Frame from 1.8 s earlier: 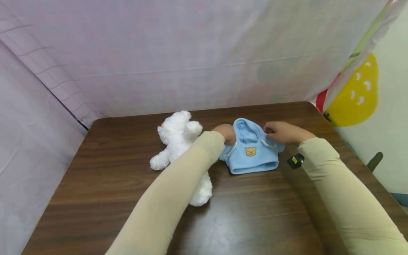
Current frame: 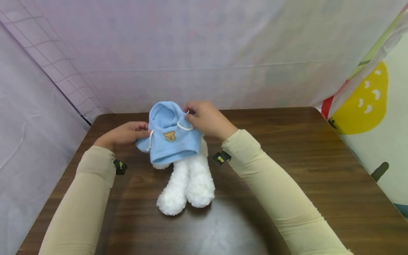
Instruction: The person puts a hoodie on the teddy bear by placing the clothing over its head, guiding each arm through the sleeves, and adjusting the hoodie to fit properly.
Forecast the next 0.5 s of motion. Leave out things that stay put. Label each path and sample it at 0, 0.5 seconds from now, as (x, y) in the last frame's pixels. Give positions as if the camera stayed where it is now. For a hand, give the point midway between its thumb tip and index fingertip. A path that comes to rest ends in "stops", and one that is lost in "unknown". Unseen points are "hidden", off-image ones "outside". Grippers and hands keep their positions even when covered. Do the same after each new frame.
light blue hoodie: (171, 136) (181, 140)
left hand: (159, 135) (175, 143)
right hand: (191, 116) (202, 121)

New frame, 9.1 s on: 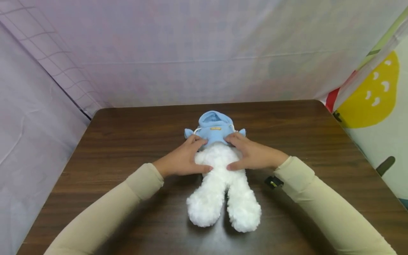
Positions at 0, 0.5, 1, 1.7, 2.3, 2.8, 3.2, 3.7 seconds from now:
light blue hoodie: (215, 128) (214, 120) (212, 123) (213, 134) (213, 134) (215, 131) (214, 125) (210, 112)
white teddy bear: (220, 169) (214, 154) (211, 154) (212, 155) (214, 154) (219, 156) (217, 159) (228, 156)
left hand: (216, 152) (214, 143) (213, 147) (211, 150) (215, 149) (222, 143) (224, 149) (225, 136)
right hand: (230, 151) (226, 141) (224, 146) (228, 148) (228, 146) (243, 138) (237, 141) (235, 135)

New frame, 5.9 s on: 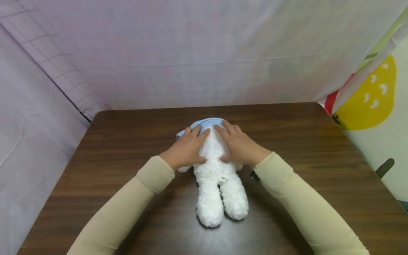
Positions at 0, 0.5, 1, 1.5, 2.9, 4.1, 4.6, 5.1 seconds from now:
light blue hoodie: (207, 123) (208, 127) (209, 131) (211, 137) stops
left hand: (214, 144) (215, 146) (214, 150) (209, 158) (216, 138) (215, 150) (215, 152) (220, 140)
right hand: (223, 141) (223, 143) (225, 149) (228, 155) (223, 137) (228, 149) (230, 148) (226, 136)

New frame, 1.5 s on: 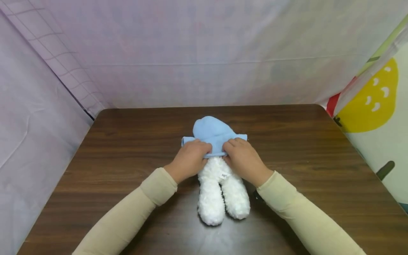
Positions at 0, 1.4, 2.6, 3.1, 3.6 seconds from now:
left hand: (211, 157) (218, 138) (217, 149) (217, 151) (222, 139)
right hand: (230, 155) (225, 137) (230, 149) (232, 147) (228, 136)

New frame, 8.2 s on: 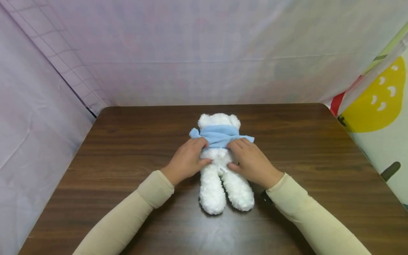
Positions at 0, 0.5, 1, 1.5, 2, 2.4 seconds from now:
left hand: (215, 154) (208, 151) (211, 160) (210, 159) (222, 148) (216, 143)
right hand: (232, 155) (240, 154) (237, 163) (240, 160) (243, 150) (246, 140)

